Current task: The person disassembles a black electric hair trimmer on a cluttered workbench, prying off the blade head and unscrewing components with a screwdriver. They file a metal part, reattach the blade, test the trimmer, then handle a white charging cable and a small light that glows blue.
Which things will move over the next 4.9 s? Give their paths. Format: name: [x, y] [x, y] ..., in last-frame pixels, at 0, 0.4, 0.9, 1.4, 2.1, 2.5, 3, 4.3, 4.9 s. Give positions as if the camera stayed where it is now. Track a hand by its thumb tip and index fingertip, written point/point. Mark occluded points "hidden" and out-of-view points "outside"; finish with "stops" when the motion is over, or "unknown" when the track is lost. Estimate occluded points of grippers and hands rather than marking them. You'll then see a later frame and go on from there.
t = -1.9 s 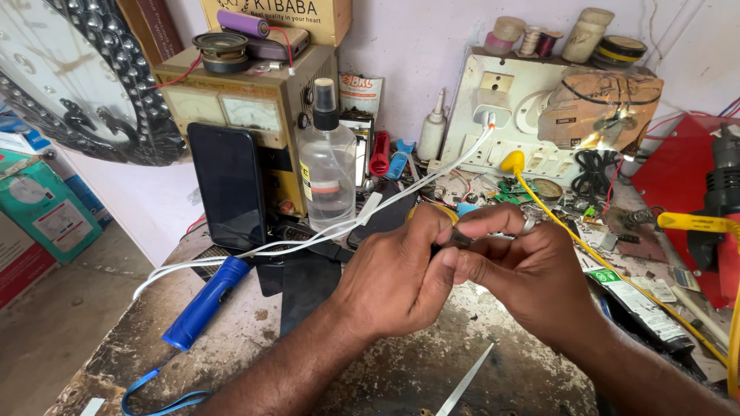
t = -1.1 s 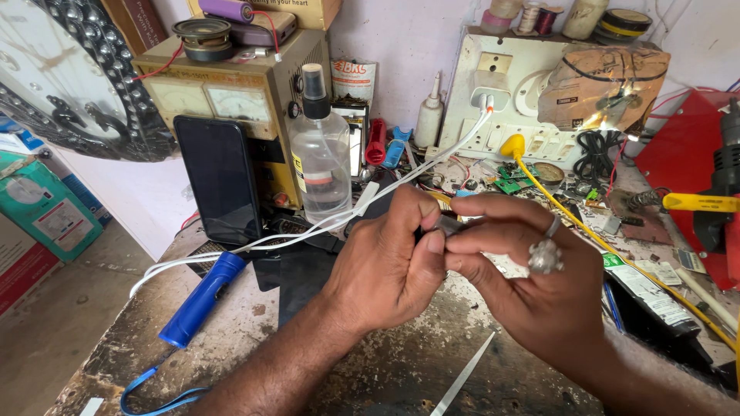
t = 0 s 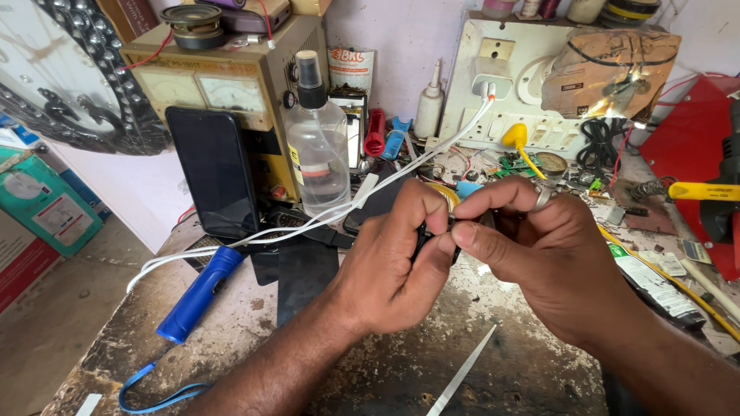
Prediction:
black electric hair trimmer: [435, 239] [442, 246] [447, 228] [485, 237] [476, 231] [451, 224] [447, 213] [437, 249] [442, 220]
left hand: [440, 240]/[435, 223] [431, 234]/[440, 217] [425, 223]/[446, 193] [434, 246]/[443, 192] [439, 229]/[443, 179] [453, 235]/[452, 179] [441, 229]/[466, 182] [432, 193]/[491, 195] [448, 215]/[466, 188]
right hand: [469, 237]/[464, 222] [461, 240]/[458, 229] [453, 243]/[447, 219] [459, 254]/[471, 240] [462, 240]/[457, 223] [481, 245]/[461, 233] [464, 244]/[454, 223] [461, 252]/[473, 226] [456, 244]/[460, 216]

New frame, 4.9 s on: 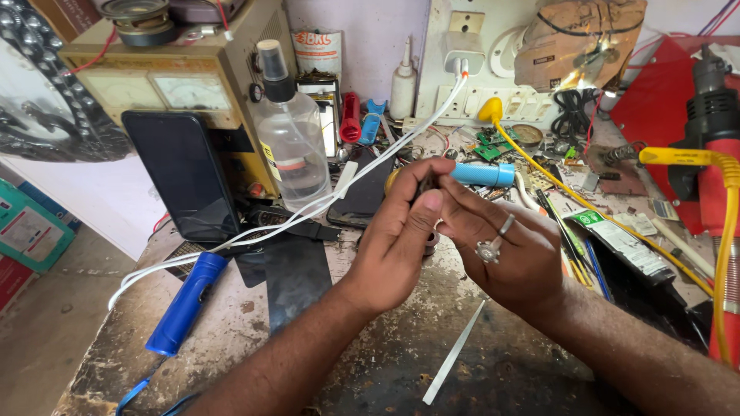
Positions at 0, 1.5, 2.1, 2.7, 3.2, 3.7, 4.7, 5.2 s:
black electric hair trimmer: [425, 202] [415, 239] stops
silver trimmer blade plate: hidden hidden hidden [506, 192] [482, 176] [432, 185] stops
left hand: [431, 197]/[447, 169] [425, 209]/[438, 188] [418, 208]/[433, 190] [419, 206]/[437, 189] [418, 203]/[436, 186] [429, 205]/[445, 171] [423, 209]/[438, 174] [428, 215]/[442, 177]
right hand: [441, 225]/[443, 198] [464, 231]/[435, 215] [478, 182]/[467, 195] [519, 194]/[495, 156] [487, 191]/[472, 171] [442, 229]/[442, 187] [452, 230]/[444, 208] [446, 233]/[444, 207]

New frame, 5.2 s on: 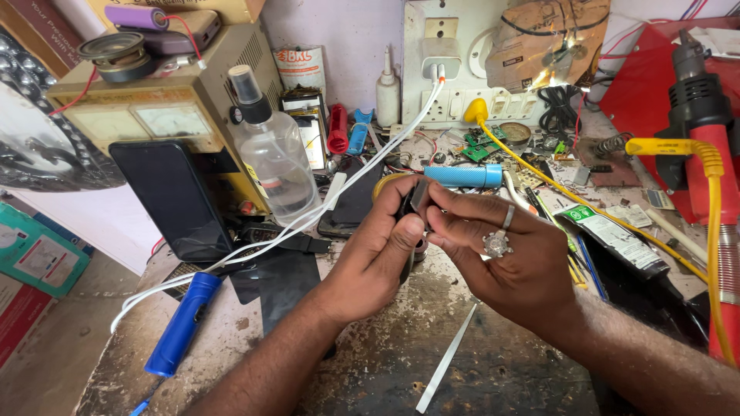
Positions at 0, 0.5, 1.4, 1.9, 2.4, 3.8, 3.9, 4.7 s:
black electric hair trimmer: [409, 245] [424, 212] [428, 231] [444, 199] [449, 197] [457, 200] [459, 198] [454, 215]
silver trimmer blade plate: [420, 196] [433, 197] [444, 187] [454, 183] [453, 182] [466, 186] [467, 187] [465, 196]
left hand: [417, 221]/[429, 182] [439, 225]/[449, 183] [443, 208]/[452, 153] [452, 209]/[455, 148] [445, 197]/[454, 163] [464, 218]/[463, 168] [465, 214]/[450, 158] [476, 234]/[464, 189]
right hand: [435, 238]/[431, 212] [449, 235]/[446, 216] [463, 218]/[453, 197] [465, 219]/[464, 191] [458, 222]/[458, 195] [474, 217]/[473, 193] [475, 212]/[477, 185] [483, 222]/[484, 203]

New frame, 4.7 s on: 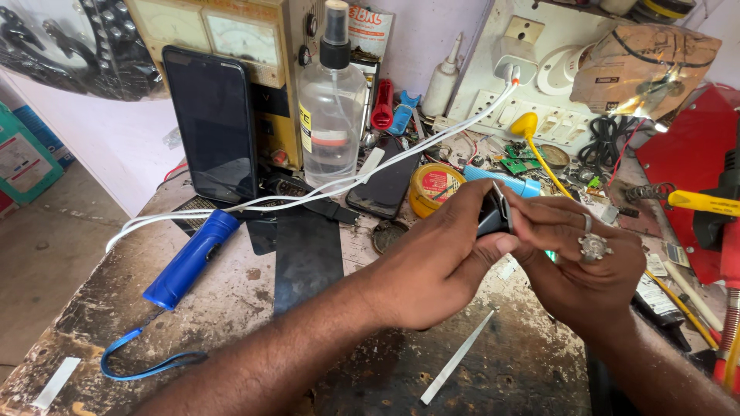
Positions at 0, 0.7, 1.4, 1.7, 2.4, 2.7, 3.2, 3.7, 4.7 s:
black electric hair trimmer: [490, 220] [474, 231] [415, 286] [412, 287] [417, 315] [418, 320] [418, 318] [411, 301] [385, 265]
silver trimmer blade plate: [503, 205] [488, 215] [444, 192] [443, 197] [457, 265] [458, 270] [458, 265] [449, 246] [404, 207]
left hand: [512, 244]/[505, 197] [530, 238]/[498, 190] [453, 191]/[459, 219] [453, 199]/[465, 225] [455, 253]/[466, 289] [459, 263]/[474, 291] [467, 264]/[474, 284] [455, 244]/[466, 271] [410, 197]/[423, 224]
right hand: [509, 235]/[517, 217] [500, 257]/[505, 246] [483, 247]/[458, 222] [487, 252]/[458, 228] [469, 331]/[489, 294] [458, 338]/[463, 303] [455, 329]/[474, 303] [497, 307]/[516, 279] [552, 320]/[546, 306]

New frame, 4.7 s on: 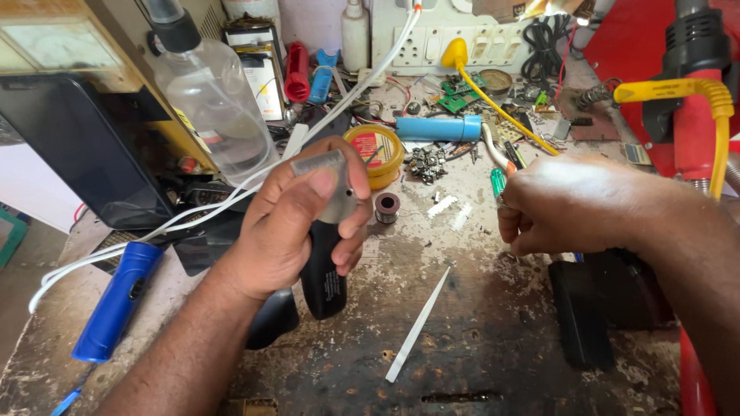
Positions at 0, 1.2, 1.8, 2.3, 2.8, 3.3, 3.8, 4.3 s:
black electric hair trimmer: [324, 252] [358, 265] [370, 279] [371, 276] [359, 263] [365, 262] [376, 267] [376, 270]
silver trimmer blade plate: [327, 185] [383, 200] [408, 202] [400, 197] [375, 192] [382, 193] [393, 194] [397, 196]
green-handled screwdriver: [499, 188] [499, 188] [499, 188] [499, 188] [499, 188] [499, 126] hidden hidden
small metal screw: hidden hidden hidden [418, 212] [396, 202] [401, 200] [411, 204] [416, 207]
left hand: [327, 174]/[357, 197] [388, 194]/[407, 211] [418, 203]/[428, 215] [405, 195]/[422, 212] [378, 181]/[401, 202] [383, 181]/[408, 199] [396, 179]/[420, 204] [399, 180]/[422, 202]
right hand: [527, 251]/[520, 239] [468, 216]/[461, 197] [465, 233]/[433, 207] [452, 227]/[444, 192] [527, 161]/[526, 148] [507, 146]/[513, 112] [558, 182]/[640, 116] [540, 189]/[613, 128]

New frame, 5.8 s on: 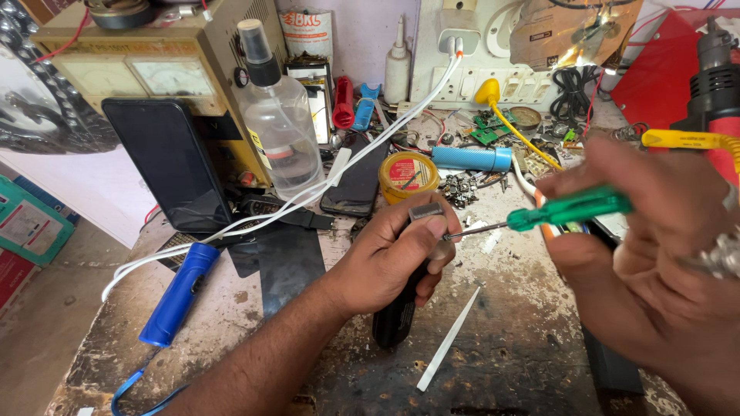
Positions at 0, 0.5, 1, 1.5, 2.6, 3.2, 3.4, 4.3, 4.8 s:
black electric hair trimmer: [404, 291] [402, 292] [402, 292] [401, 292] [401, 296] [394, 291] [395, 294] [354, 275] [361, 273]
silver trimmer blade plate: [431, 225] [429, 225] [429, 224] [428, 225] [432, 227] [425, 223] [430, 227] [410, 210] [419, 222]
green-handled screwdriver: [543, 216] [548, 221] [550, 217] [540, 221] [550, 195] [547, 203] [549, 203] [490, 222] [472, 229]
left hand: [438, 222]/[451, 238] [437, 224]/[449, 237] [437, 222]/[449, 237] [438, 223]/[448, 237] [437, 233]/[450, 236] [433, 224]/[445, 232] [436, 229]/[447, 235] [425, 230]/[416, 221] [430, 241]/[420, 226]
right hand: [546, 237]/[597, 148] [547, 237]/[597, 146] [556, 239]/[611, 145] [560, 235]/[596, 183] [573, 215]/[617, 107] [566, 223]/[623, 93] [554, 209]/[593, 101] [507, 238]/[486, 210] [490, 245]/[479, 230]

